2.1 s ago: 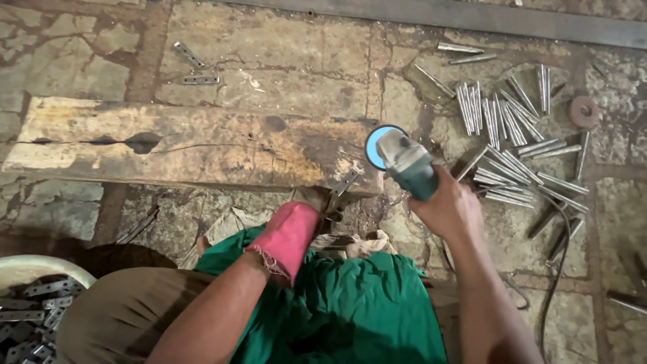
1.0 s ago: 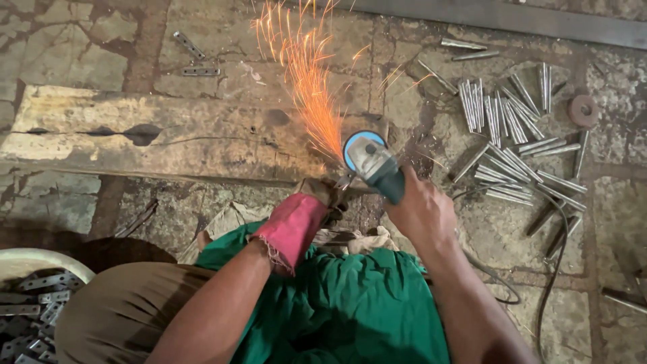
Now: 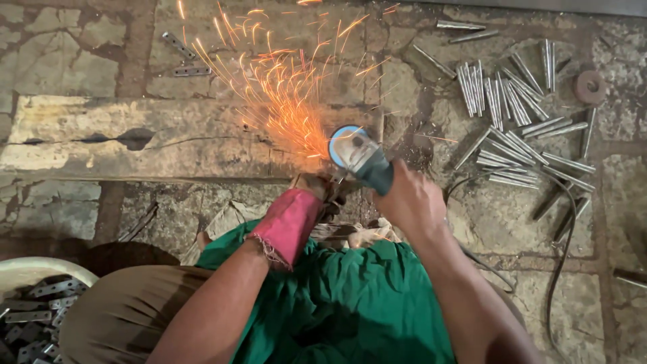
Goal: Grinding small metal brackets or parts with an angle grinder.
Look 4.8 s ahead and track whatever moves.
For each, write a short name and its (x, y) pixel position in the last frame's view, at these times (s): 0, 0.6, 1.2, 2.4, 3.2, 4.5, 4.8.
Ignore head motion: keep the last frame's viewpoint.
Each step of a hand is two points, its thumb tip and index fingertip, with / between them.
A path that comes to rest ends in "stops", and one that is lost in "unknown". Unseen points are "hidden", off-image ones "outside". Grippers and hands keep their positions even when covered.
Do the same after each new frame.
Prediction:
teal angle grinder with blue disc: (364, 160) (384, 146) (395, 151) (384, 163) (379, 172) (385, 164) (373, 170)
left hand: (308, 216)/(313, 216) (331, 188)/(336, 188) (335, 192)/(340, 193) (332, 192)/(325, 200) (318, 212)/(323, 200) (315, 221)/(324, 207) (323, 215)/(324, 198)
right hand: (376, 196)/(395, 169) (390, 185)/(409, 156) (398, 190)/(425, 156) (393, 205)/(414, 168) (391, 210)/(409, 171) (397, 203)/(412, 169) (389, 209)/(404, 171)

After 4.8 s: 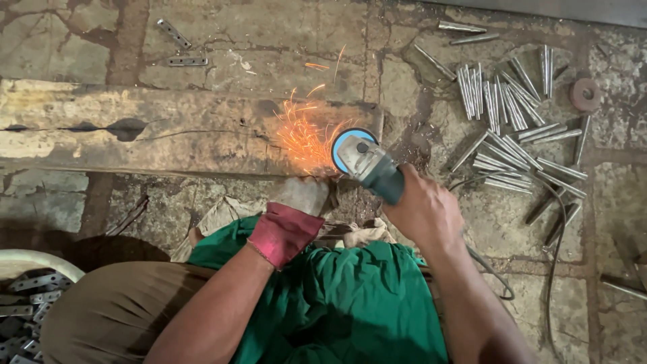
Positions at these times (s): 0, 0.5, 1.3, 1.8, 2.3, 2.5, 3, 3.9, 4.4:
teal angle grinder with blue disc: (372, 166) (377, 169) (384, 167) (398, 153) (383, 170) (392, 159) (395, 155) (373, 166) (373, 172)
small metal bracket with holes: (338, 179) (341, 180) (343, 180) (350, 173) (341, 179) (345, 174) (346, 168) (338, 182) (334, 183)
left hand: (320, 210)/(321, 193) (319, 215)/(322, 203) (311, 221)/(318, 212) (331, 199)/(327, 205) (332, 184)/(335, 188) (328, 189)/(330, 186) (324, 191)/(323, 187) (329, 187)/(322, 198) (328, 189)/(323, 198)
right hand: (387, 206)/(403, 169) (392, 210)/(406, 171) (392, 204)/(414, 168) (402, 195)/(428, 155) (393, 208)/(414, 169) (396, 201)/(420, 163) (398, 194)/(423, 158) (388, 205)/(402, 173) (385, 211)/(400, 176)

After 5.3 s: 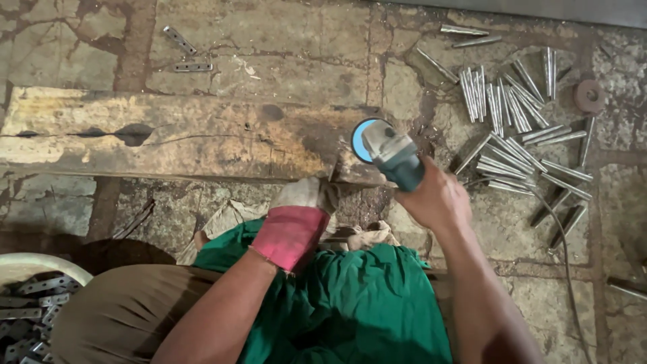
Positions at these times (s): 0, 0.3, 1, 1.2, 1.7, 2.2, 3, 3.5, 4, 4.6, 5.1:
teal angle grinder with blue disc: (392, 155) (393, 153) (378, 163) (373, 160) (381, 156) (372, 160) (397, 151) (382, 162) (376, 164) (395, 155) (406, 154)
small metal bracket with holes: (335, 170) (342, 171) (337, 176) (336, 178) (335, 172) (340, 175) (346, 172) (346, 177) (345, 180) (336, 169) (344, 183)
left hand: (330, 192)/(325, 201) (329, 192)/(322, 197) (329, 196)/(321, 199) (331, 193)/(321, 196) (320, 199)/(316, 206) (316, 205)/(316, 218) (315, 222)/(315, 227) (348, 195)/(347, 208) (339, 198)/(342, 210) (315, 203)/(321, 214) (318, 202)/(324, 214)
right hand: (397, 198)/(423, 160) (398, 195)/(427, 155) (388, 200)/(407, 168) (384, 200)/(401, 163) (388, 194)/(405, 155) (386, 200)/(402, 159) (396, 189)/(423, 153) (395, 201)/(412, 165) (385, 201)/(405, 163) (397, 195)/(422, 162) (409, 194)/(435, 158)

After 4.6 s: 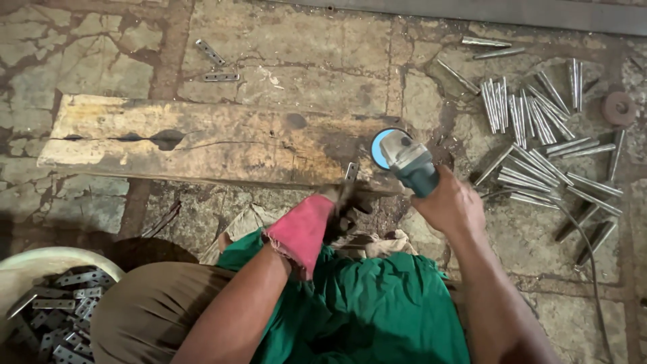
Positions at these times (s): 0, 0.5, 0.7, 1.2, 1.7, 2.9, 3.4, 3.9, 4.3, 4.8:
teal angle grinder with blue disc: (409, 163) (421, 162) (410, 173) (401, 179) (412, 169) (417, 170) (408, 183) (410, 184) (430, 190) (424, 203)
small metal bracket with holes: (351, 175) (359, 189) (360, 185) (358, 188) (358, 184) (351, 185) (355, 187) (358, 188) (352, 191) (353, 192)
left hand: (330, 207)/(335, 218) (333, 206)/(338, 218) (338, 207)/(335, 225) (338, 209)/(345, 200) (337, 213)/(342, 208) (335, 233)/(335, 230) (350, 233)/(349, 233) (352, 235)/(352, 234) (345, 213)/(343, 217) (338, 203)/(338, 208)
right hand: (411, 202)/(436, 171) (423, 201)/(449, 167) (418, 212)/(442, 176) (408, 214)/(429, 174) (415, 208)/(441, 172) (420, 207)/(444, 177) (410, 222)/(430, 193) (410, 222)/(426, 197) (432, 225)/(453, 187) (431, 241)/(451, 200)

